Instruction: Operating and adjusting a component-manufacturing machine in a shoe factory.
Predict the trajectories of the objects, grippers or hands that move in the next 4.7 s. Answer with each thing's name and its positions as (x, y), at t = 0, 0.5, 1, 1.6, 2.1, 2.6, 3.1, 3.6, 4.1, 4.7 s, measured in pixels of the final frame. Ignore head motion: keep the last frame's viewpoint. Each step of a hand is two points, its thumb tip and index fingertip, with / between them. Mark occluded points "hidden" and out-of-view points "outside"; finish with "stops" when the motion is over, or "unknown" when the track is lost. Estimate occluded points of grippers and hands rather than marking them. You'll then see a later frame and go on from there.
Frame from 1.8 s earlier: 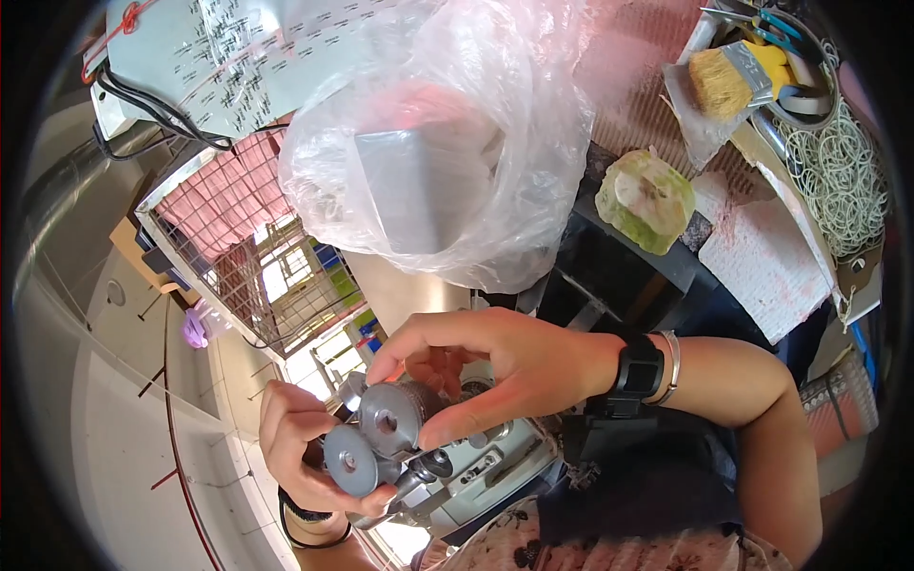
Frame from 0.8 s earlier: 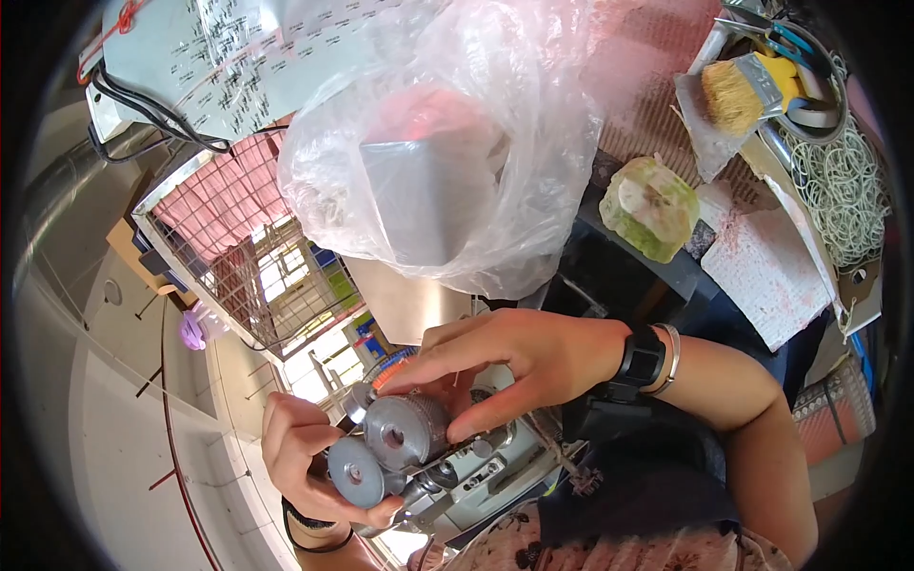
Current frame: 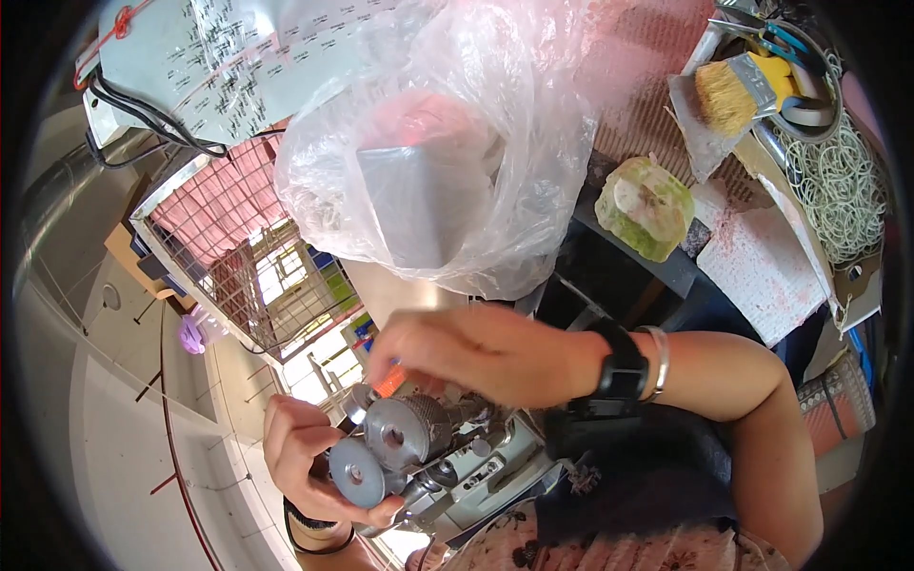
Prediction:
knurled metal roller: (403, 431) (398, 429) (402, 432) (402, 432) (399, 435) (400, 433) (404, 432) (403, 435) (404, 436) (416, 444)
right hand: (398, 400)/(387, 384) (457, 432)/(459, 416) (439, 353)/(443, 358) (450, 423)/(428, 382) (422, 439)/(389, 399) (427, 442)/(383, 402) (464, 428)/(401, 382) (399, 424)/(384, 405) (439, 435)/(383, 397) (389, 391)/(395, 408)

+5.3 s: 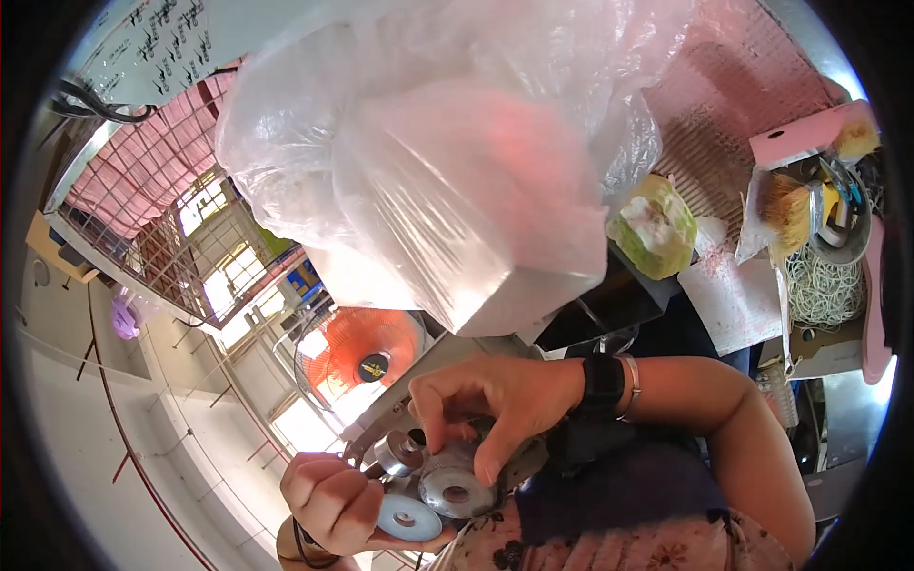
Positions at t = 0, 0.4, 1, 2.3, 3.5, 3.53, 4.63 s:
knurled metal roller: (458, 482) (464, 478) (474, 483) (482, 484) (507, 481) stops
smooth metal pressure roller: (407, 517) (415, 520) (426, 524) (430, 510) (430, 503) (431, 504) (437, 512)
left hand: (440, 519)/(376, 489) (438, 513)/(383, 492) (426, 524)/(387, 501) (421, 501)/(397, 512) stops
right hand: (473, 489)/(433, 454) (474, 429)/(438, 424) (582, 485)/(490, 464) (543, 478)/(445, 478) (601, 466)/(502, 435) (602, 466)/(504, 433) (614, 483)/(500, 451)

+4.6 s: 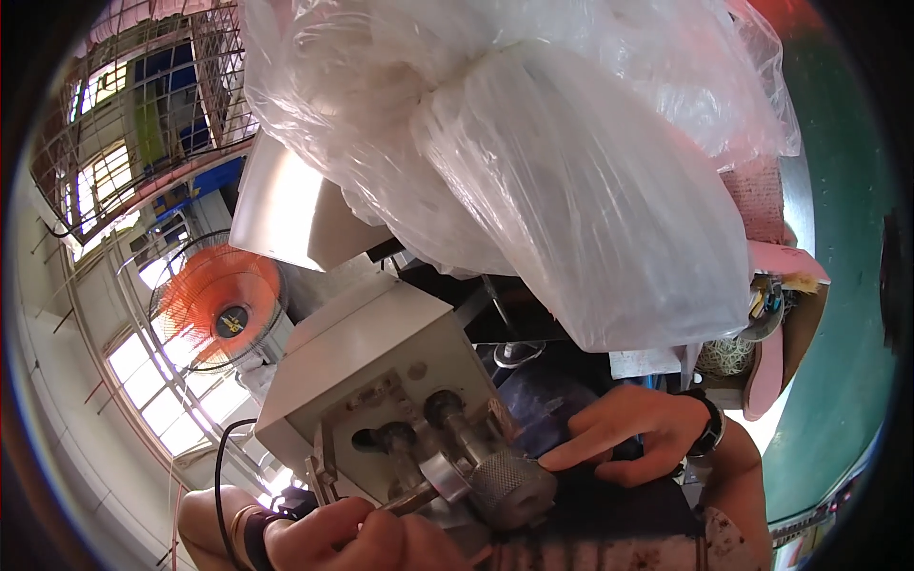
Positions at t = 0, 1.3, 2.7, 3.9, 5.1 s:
knurled metal roller: (511, 490) (456, 493) (453, 499) (468, 500) (503, 494)
smooth metal pressure roller: (464, 532) (402, 540) (409, 545) (407, 547) (411, 535)
left hand: (430, 525)/(409, 535) (359, 519)/(373, 517) (439, 548)/(383, 521) (363, 539)/(377, 530) (411, 537)/(373, 520)
right hand: (598, 476)/(523, 459) (531, 492)/(455, 423) (522, 408)/(502, 399) (508, 459)/(505, 430) (533, 488)/(539, 469)

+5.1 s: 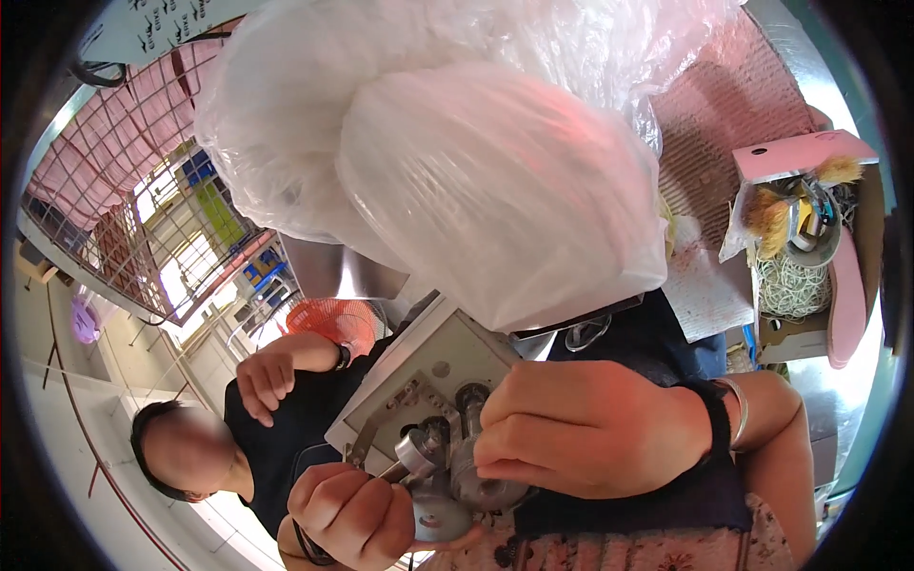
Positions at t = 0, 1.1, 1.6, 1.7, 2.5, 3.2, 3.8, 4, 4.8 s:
knurled metal roller: (487, 475) (465, 505) stops
thin scrap of thread: hidden hidden hidden hidden hidden hidden (268, 566) (254, 539) hidden
left hand: (447, 520)/(392, 496) (162, 451)/(194, 465) (195, 482)/(201, 501) (201, 475)/(205, 492) (256, 482)/(256, 486) (241, 526)/(239, 524) outside outside (253, 485)/(255, 487)
right hand: (501, 471)/(501, 451) (550, 420)/(553, 413) (543, 391)/(533, 368) (540, 402)/(535, 365) (520, 382)/(513, 359) outside outside/(228, 567) (197, 548)/(210, 534) (185, 568)/(209, 562)

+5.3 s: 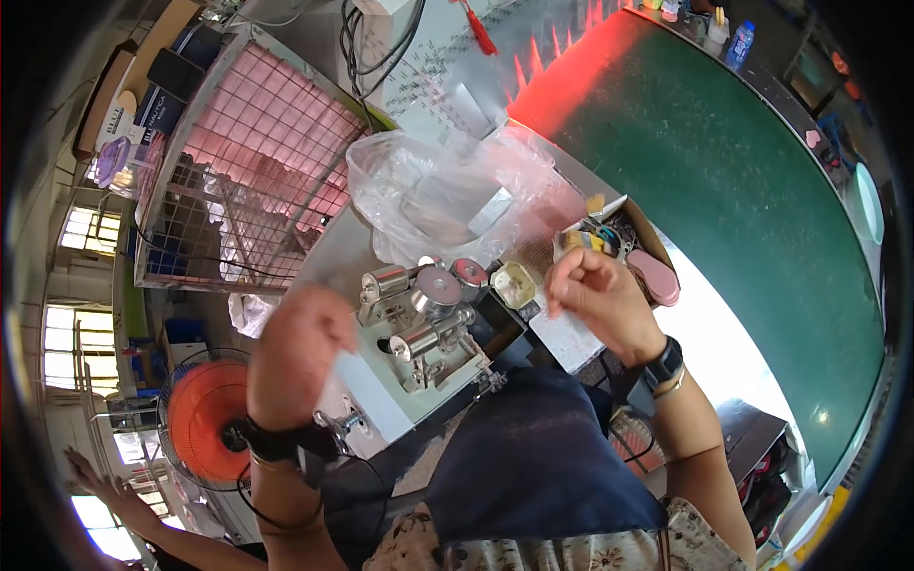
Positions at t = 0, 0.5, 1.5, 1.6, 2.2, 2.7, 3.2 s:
smooth metal pressure roller: (436, 291) (436, 291) (436, 291) (436, 291) (436, 291) (436, 291) (417, 290)
left hand: (328, 317)/(340, 319) (431, 463)/(447, 420) (311, 442)/(327, 449) (314, 406)/(328, 412) (243, 372)/(253, 366) (418, 295)/(423, 263) (437, 317)/(393, 278)
right hand: (554, 277)/(554, 280) (439, 448)/(427, 444) (315, 498)/(295, 475) (311, 492)/(290, 478) (559, 368)/(550, 350) (490, 301)/(484, 268) (459, 297)/(451, 259)

